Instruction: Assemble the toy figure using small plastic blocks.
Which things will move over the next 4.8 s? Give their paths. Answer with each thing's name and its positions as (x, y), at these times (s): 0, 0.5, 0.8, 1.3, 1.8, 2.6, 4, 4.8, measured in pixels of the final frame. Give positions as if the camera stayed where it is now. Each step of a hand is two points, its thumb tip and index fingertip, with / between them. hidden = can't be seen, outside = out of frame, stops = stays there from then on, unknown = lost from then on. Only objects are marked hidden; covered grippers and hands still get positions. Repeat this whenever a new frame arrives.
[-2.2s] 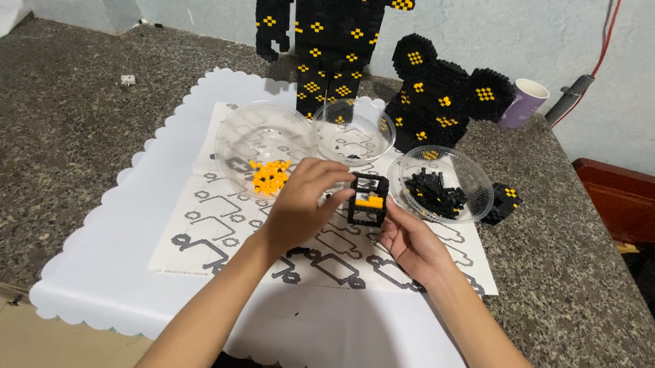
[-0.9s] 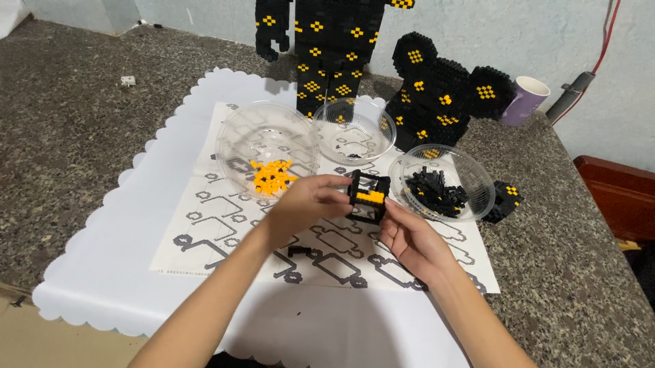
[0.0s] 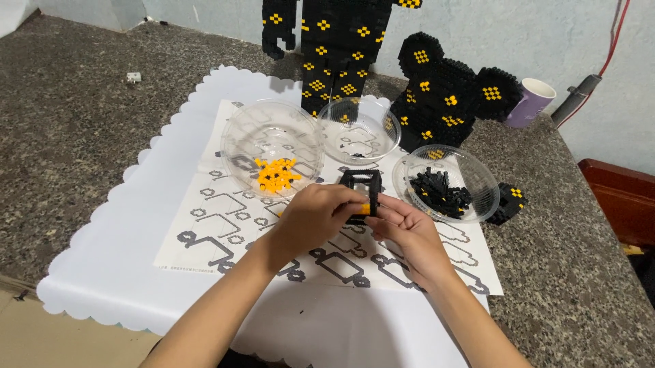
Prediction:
left hand: (362, 202)/(365, 200) (363, 200)/(368, 205) (365, 205)/(368, 194) (362, 212)/(374, 175) (360, 219)/(367, 182) (362, 196)/(368, 179) (311, 165)/(315, 164) (360, 195)/(359, 197)
right hand: (370, 225)/(372, 195) (374, 225)/(377, 194) (372, 226)/(376, 193) (370, 226)/(371, 193) (370, 230)/(369, 201) (377, 219)/(367, 202) stops

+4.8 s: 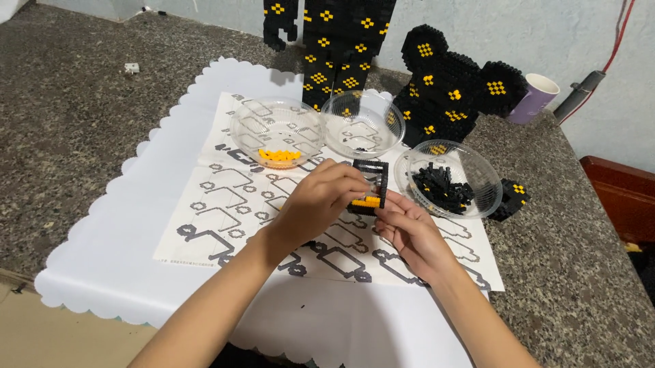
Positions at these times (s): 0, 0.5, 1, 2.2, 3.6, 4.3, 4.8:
left hand: (366, 190)/(365, 192) (369, 197)/(361, 201) (370, 197)/(362, 203) (365, 198)/(361, 204) (363, 206)/(375, 186) (364, 195)/(367, 181) (355, 204)/(361, 188)

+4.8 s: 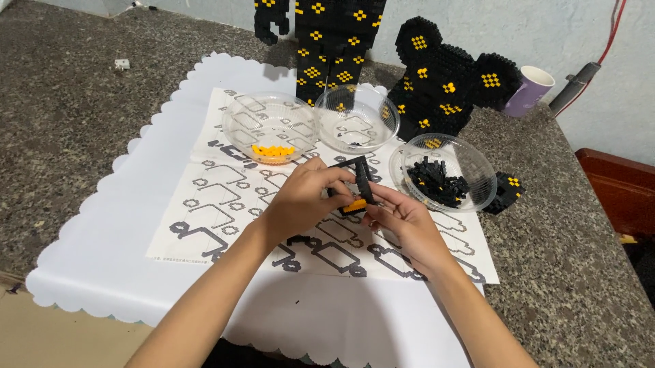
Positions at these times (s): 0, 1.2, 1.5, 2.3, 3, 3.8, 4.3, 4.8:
black and yellow block frame: (351, 186) (356, 184) (369, 173) (368, 175) (367, 177) (367, 181) (368, 178) (362, 182)
clear plastic bowl of yellow blocks: (270, 128) (274, 135) (275, 138) (275, 139) (285, 138) (276, 139) stops
small yellow block: hidden hidden hidden hidden hidden (338, 167) (358, 189) hidden
left hand: (349, 200)/(355, 184) (278, 175)/(284, 165) (283, 182)/(286, 160) (276, 180)/(291, 166) (292, 177)/(301, 177) (339, 168)/(344, 163) (357, 189)/(356, 190) (356, 195)/(350, 200)
right hand: (370, 211)/(364, 186) (378, 204)/(370, 182) (389, 198)/(379, 177) (389, 199)/(382, 179) (386, 200)/(379, 180) (386, 198)/(377, 185) (379, 205)/(377, 182) (377, 210)/(375, 184)

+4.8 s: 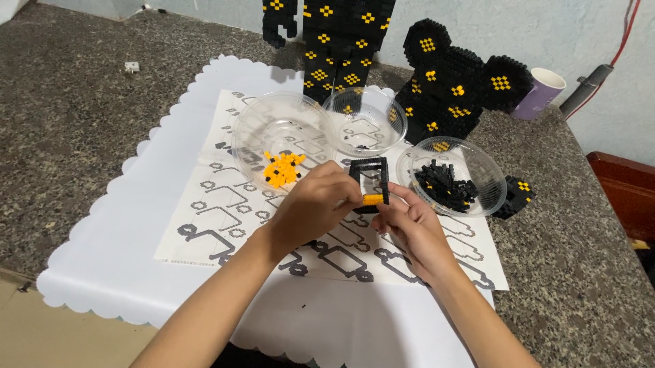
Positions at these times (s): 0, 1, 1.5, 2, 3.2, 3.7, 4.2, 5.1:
black and yellow block frame: (369, 185) (366, 187) (364, 190) (362, 192) (357, 200) (361, 201) stops
left hand: (363, 198)/(357, 204) (362, 203)/(353, 207) (356, 205)/(353, 206) (354, 210)/(351, 208) (353, 206)/(358, 200) (361, 203)/(365, 200) (366, 202)/(369, 200) (366, 201)/(370, 199)
right hand: (384, 213)/(382, 187) (380, 214)/(379, 188) (374, 215)/(375, 189) (376, 216)/(374, 192) (381, 215)/(373, 197) (379, 209)/(370, 195) stops

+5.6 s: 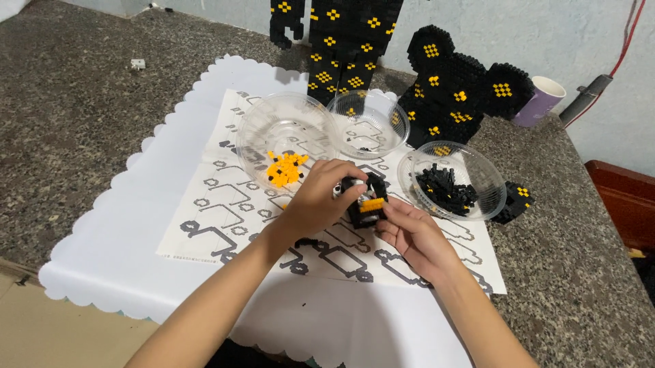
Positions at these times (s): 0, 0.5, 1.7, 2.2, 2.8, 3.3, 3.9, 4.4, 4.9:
left hand: (364, 185)/(364, 182) (363, 176)/(367, 171) (370, 197)/(362, 201) (369, 204)/(367, 201) (371, 205)/(373, 201) (371, 202)/(372, 202) stops
right hand: (386, 209)/(376, 200) (391, 209)/(382, 198) (383, 215)/(382, 196) (389, 207)/(383, 185) (392, 206)/(382, 183) (389, 206)/(380, 184) (389, 206)/(380, 184) (396, 204)/(389, 184) (392, 199)/(391, 186)

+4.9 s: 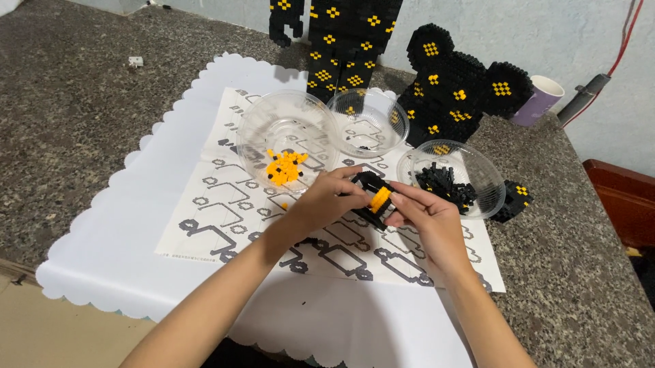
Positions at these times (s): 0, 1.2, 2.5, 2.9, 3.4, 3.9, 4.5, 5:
black and yellow block frame: (374, 200) (375, 200) (368, 196) (367, 197) (369, 198) (371, 202) (386, 179) (385, 177)
left hand: (372, 198)/(373, 198) (369, 193)/(370, 199) (359, 206)/(366, 203) (359, 206)/(365, 204) (361, 205)/(365, 205) (363, 193)/(369, 204) (378, 197)/(367, 157) (386, 200)/(371, 142)
right hand: (392, 197)/(392, 184) (388, 201)/(394, 186) (389, 208)/(392, 191) (389, 210)/(391, 193) (390, 209)/(393, 193) (387, 205)/(390, 189) (415, 186)/(416, 175) (402, 193)/(410, 166)

